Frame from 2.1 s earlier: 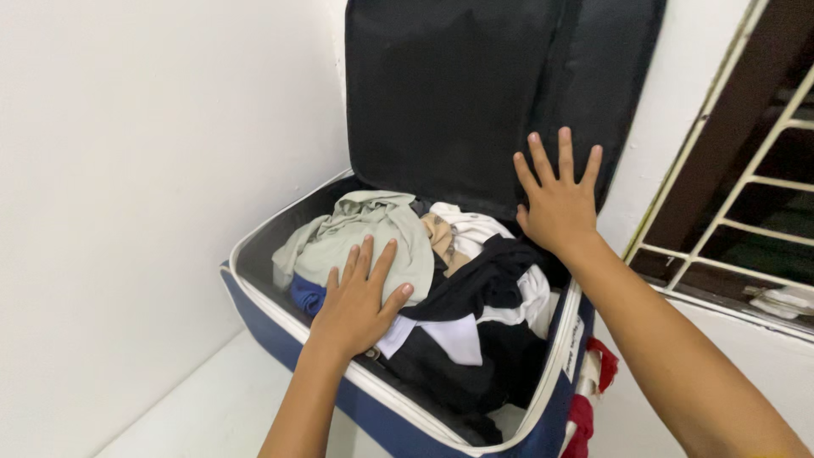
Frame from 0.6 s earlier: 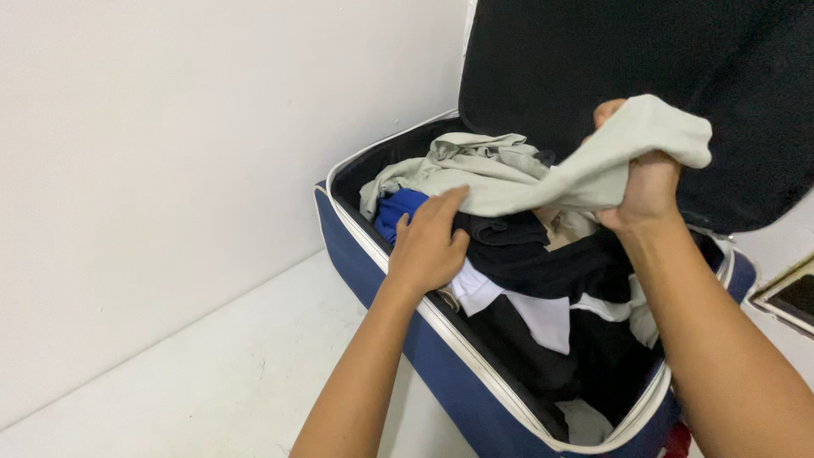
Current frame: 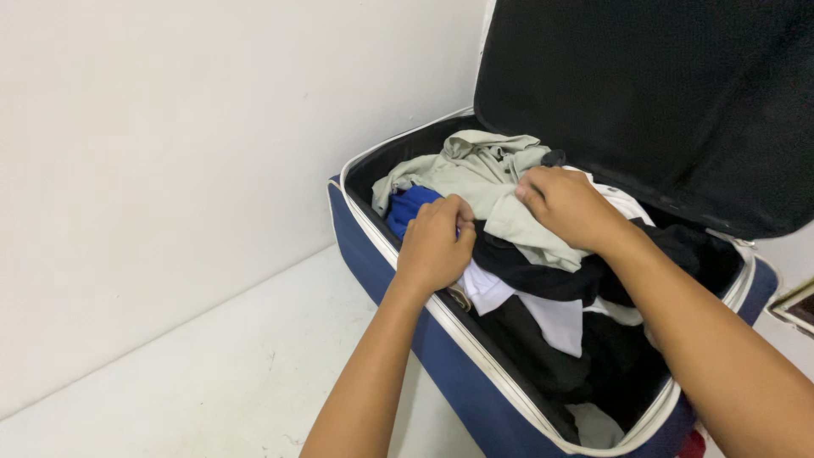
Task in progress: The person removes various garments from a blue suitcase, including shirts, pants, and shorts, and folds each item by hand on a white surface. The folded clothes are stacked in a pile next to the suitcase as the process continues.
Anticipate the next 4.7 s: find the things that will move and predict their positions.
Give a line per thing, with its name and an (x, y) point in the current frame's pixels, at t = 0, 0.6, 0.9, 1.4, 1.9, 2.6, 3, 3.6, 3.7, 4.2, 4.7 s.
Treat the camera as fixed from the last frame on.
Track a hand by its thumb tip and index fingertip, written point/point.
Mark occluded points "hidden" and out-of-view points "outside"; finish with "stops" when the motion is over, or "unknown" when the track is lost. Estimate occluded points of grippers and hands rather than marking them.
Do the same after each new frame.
pale green shirt: (481, 184) (529, 218) (506, 221) (502, 246) (504, 267) (498, 273) (496, 318) (432, 330) (421, 324) (402, 383) (379, 330)
left hand: (470, 227)/(467, 219) (454, 217)/(453, 172) (472, 223)/(471, 208) (459, 225)/(429, 144) (468, 234)/(438, 185) (480, 317)/(448, 274) (446, 384)/(437, 366) (334, 371)/(317, 363) (312, 363)/(294, 356) (300, 319)/(267, 310) (349, 349)/(333, 315)
right hand: (515, 190)/(523, 191) (595, 236)/(619, 247) (507, 215)/(521, 150) (508, 222)/(513, 225) (507, 230)/(496, 176) (533, 285)/(498, 209) (525, 297)/(500, 269) (486, 329)/(453, 300) (485, 337)/(449, 310) (423, 422)/(413, 375) (418, 421)/(402, 367)

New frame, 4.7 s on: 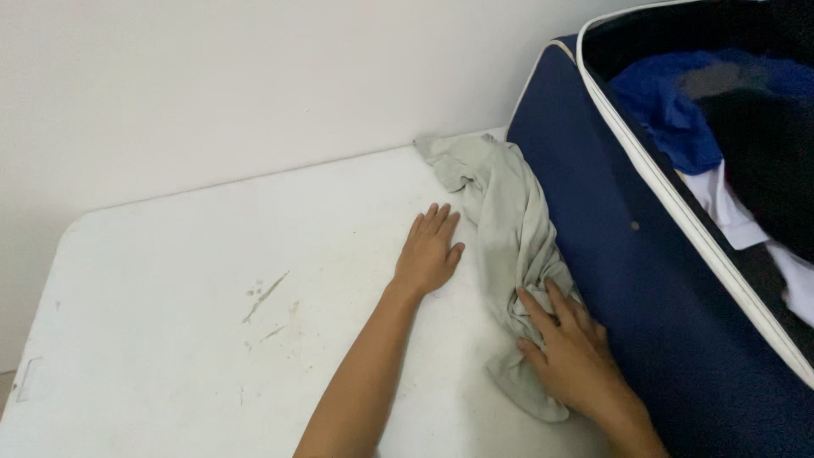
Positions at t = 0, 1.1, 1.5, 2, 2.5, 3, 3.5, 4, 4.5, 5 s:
pale green shirt: (511, 242) (452, 282) (330, 383) outside outside outside outside outside outside (85, 288)
left hand: (462, 249)/(457, 210) (451, 283)/(477, 255) (279, 360)/(276, 330) outside outside outside outside outside outside outside
right hand: (521, 346)/(519, 289) (478, 373)/(450, 345) (451, 374)/(404, 358) (163, 295)/(103, 296) (88, 376)/(75, 330) (31, 291)/(21, 276) (74, 316)/(57, 275) (67, 285)/(9, 280) (91, 321)/outside (251, 376)/(226, 311)

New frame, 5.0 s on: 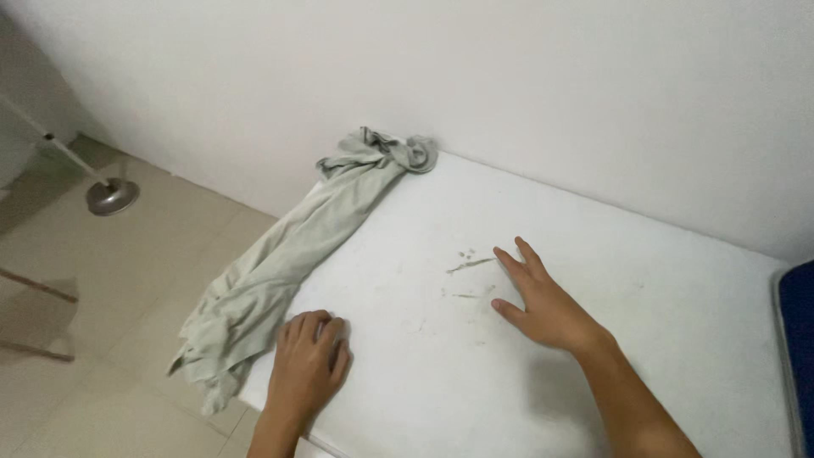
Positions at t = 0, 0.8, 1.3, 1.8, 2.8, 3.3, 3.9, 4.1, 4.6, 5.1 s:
left hand: (341, 345)/(336, 324) (810, 424)/outside outside outside outside outside outside outside (737, 211)/(695, 231) (660, 439)/(656, 362)
right hand: (496, 305)/(497, 252) outside outside outside outside unknown

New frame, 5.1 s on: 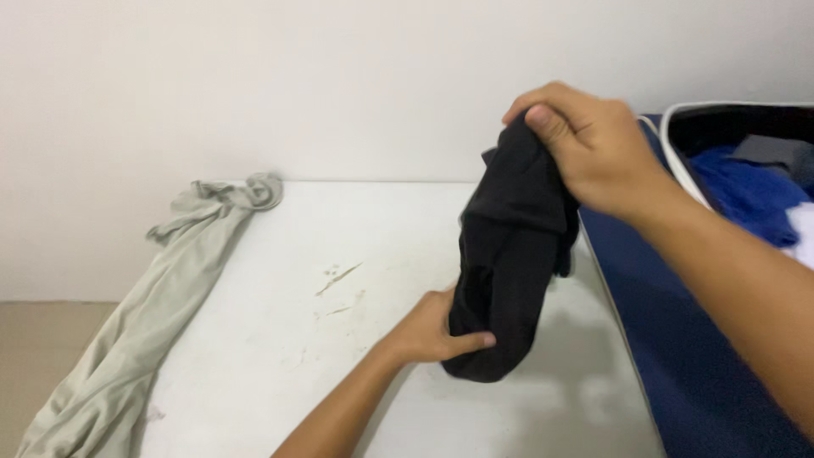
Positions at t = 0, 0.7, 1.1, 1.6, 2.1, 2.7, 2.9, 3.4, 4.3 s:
black garment: (515, 248) (292, 320) (55, 325) (119, 348) (125, 338) (49, 353) stops
left hand: (487, 341)/(482, 282) (255, 360)/(237, 320) outside (126, 404)/(82, 387) (119, 390)/(78, 392) (108, 355)/(101, 343) (212, 309)/(203, 297) (503, 305)/(493, 292) outside
right hand: (523, 112)/(511, 117) (444, 271)/(426, 228) (358, 227)/(362, 223) (243, 199)/(232, 183) (265, 249)/(246, 213) (310, 252)/(283, 218) (348, 257)/(326, 228) (587, 300)/(577, 265) outside

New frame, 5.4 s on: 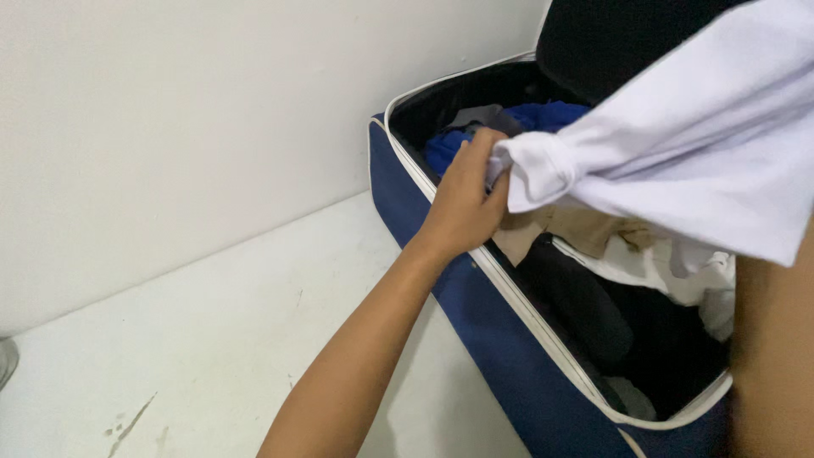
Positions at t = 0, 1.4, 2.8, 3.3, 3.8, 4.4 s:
white polo shirt with black number: (674, 146) (337, 227) (208, 417) (86, 339) (44, 358) outside
left hand: (510, 176)/(511, 145) (149, 196)/(91, 170) (161, 444)/(121, 401) (98, 407)/outside outside outside
right hand: (718, 58)/(728, 28) (523, 129)/(497, 121) (277, 377)/(245, 327) (88, 248)/(77, 219) (33, 159)/outside outside

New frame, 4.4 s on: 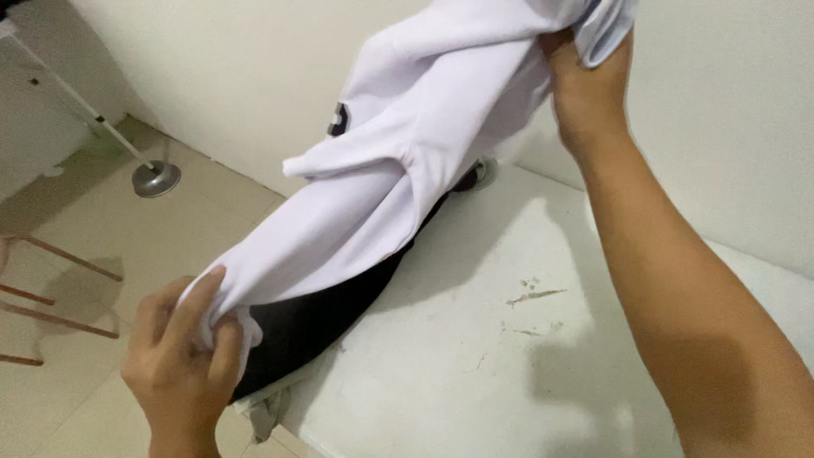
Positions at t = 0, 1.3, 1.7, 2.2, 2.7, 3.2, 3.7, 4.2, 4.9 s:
white polo shirt with black number: (401, 159) (374, 236) (396, 227) (396, 227) (396, 227) (396, 227) hidden hidden hidden
left hand: (228, 313)/(219, 273) (271, 319)/(256, 294) (396, 309)/(391, 276) (725, 338)/(754, 296) outside outside outside outside outside
right hand: (542, 32)/(558, 7) (482, 254)/(467, 204) (603, 309)/(556, 254) outside outside outside outside unknown

